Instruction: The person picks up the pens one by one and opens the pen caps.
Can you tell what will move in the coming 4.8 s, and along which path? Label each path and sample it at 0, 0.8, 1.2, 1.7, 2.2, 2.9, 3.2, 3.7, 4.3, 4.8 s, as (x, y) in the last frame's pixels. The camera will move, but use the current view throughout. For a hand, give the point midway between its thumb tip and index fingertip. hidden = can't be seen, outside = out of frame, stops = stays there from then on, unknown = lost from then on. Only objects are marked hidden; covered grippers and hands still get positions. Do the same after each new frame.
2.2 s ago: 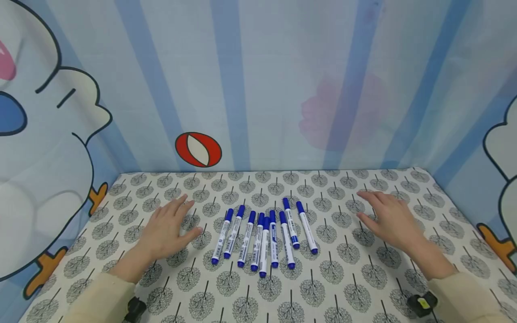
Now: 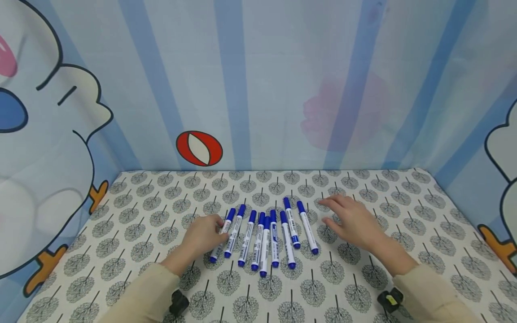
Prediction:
white marker pen: (222, 236) (216, 226) (217, 218) (226, 215) (240, 214) (254, 219) (261, 220) (270, 223) (275, 224) (274, 225)
blue pen cap: (231, 214) (228, 209) (232, 206) (242, 207) (257, 209) (274, 218) (281, 219) (291, 222) (297, 223) (298, 223)
left hand: (228, 226) (221, 219) (221, 214) (228, 210) (239, 210) (254, 214) (261, 216) (269, 218) (274, 219) (270, 222)
right hand: (315, 207) (315, 206) (315, 206) (313, 205) (308, 205) (299, 209) (293, 211) (286, 215) (287, 221) (288, 221)

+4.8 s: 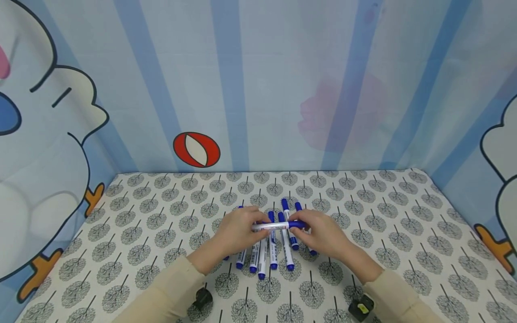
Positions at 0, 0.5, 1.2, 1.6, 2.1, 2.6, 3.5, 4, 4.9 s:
white marker pen: (272, 226) (273, 228) (249, 228) (244, 228) (232, 230) (216, 231) (187, 229) (167, 228) (114, 235)
blue pen cap: (296, 224) (298, 226) (321, 221) (320, 223) (321, 223) (322, 224) stops
left hand: (269, 224) (270, 225) (247, 224) (244, 223) (233, 226) (218, 227) (192, 226) (172, 226) (123, 236)
right hand: (287, 222) (288, 223) (309, 217) (309, 219) (311, 219) (313, 220) (314, 221) stops

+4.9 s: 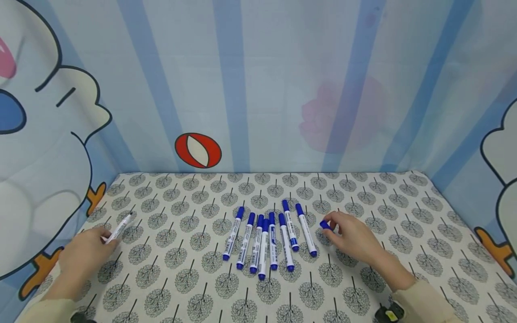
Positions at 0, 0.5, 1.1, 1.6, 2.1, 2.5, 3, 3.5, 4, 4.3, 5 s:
white marker pen: (116, 232) (106, 239) (105, 241) (106, 241) (110, 234) (103, 248) stops
left hand: (124, 235) (114, 243) (112, 243) (113, 243) (113, 235) (125, 229) (147, 227) (166, 223) (184, 220) (195, 221) (219, 227)
right hand: (317, 222) (319, 222) (323, 223) (325, 220) (326, 219) (325, 219) (324, 219) (326, 216) (330, 214) (329, 214) (325, 216)

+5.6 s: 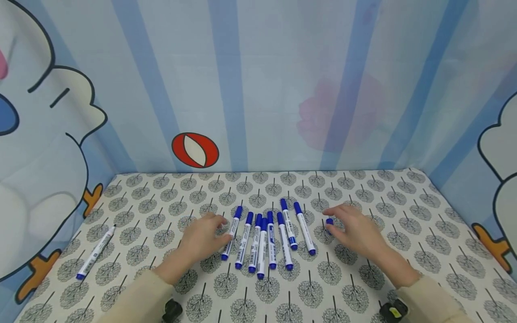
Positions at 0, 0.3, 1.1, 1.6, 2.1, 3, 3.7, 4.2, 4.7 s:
white marker pen: (231, 234) (231, 233) (231, 230) (228, 220) (232, 215) (265, 220) (274, 224) stops
blue pen cap: (238, 212) (238, 212) (240, 212) (242, 206) (250, 205) (286, 216) (296, 224) stops
left hand: (232, 225) (235, 226) (233, 227) (228, 219) (230, 213) (260, 215) (269, 219) stops
right hand: (320, 215) (317, 215) (309, 217) (306, 215) (302, 215) (292, 214) (287, 217) stops

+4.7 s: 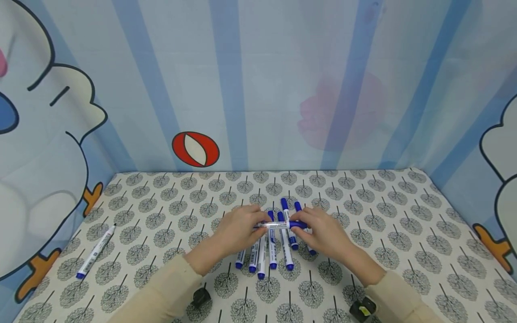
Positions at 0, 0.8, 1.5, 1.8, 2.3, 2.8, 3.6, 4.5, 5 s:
white marker pen: (274, 225) (275, 228) (277, 230) (277, 232) (275, 230) (276, 227) hidden (235, 217) (218, 219)
blue pen cap: (297, 224) (297, 227) (297, 229) (297, 232) (296, 230) (297, 226) hidden (321, 219) (326, 220)

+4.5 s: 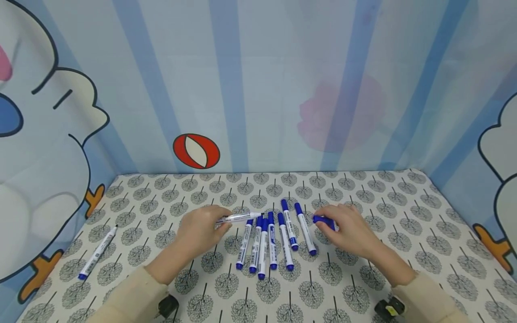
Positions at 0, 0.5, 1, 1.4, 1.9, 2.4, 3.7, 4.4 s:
white marker pen: (236, 218) (219, 220) (194, 221) (175, 225) (154, 233) (133, 238) (113, 245) (112, 245)
blue pen cap: (321, 220) (326, 220) (329, 220) (331, 218) (338, 215) (341, 217) (342, 221) (342, 222)
left hand: (233, 216) (217, 217) (195, 220) (178, 225) (158, 234) (138, 242) (120, 253) (120, 252)
right hand: (311, 215) (315, 216) (318, 215) (323, 214) (329, 213) (333, 214) (334, 218) (334, 219)

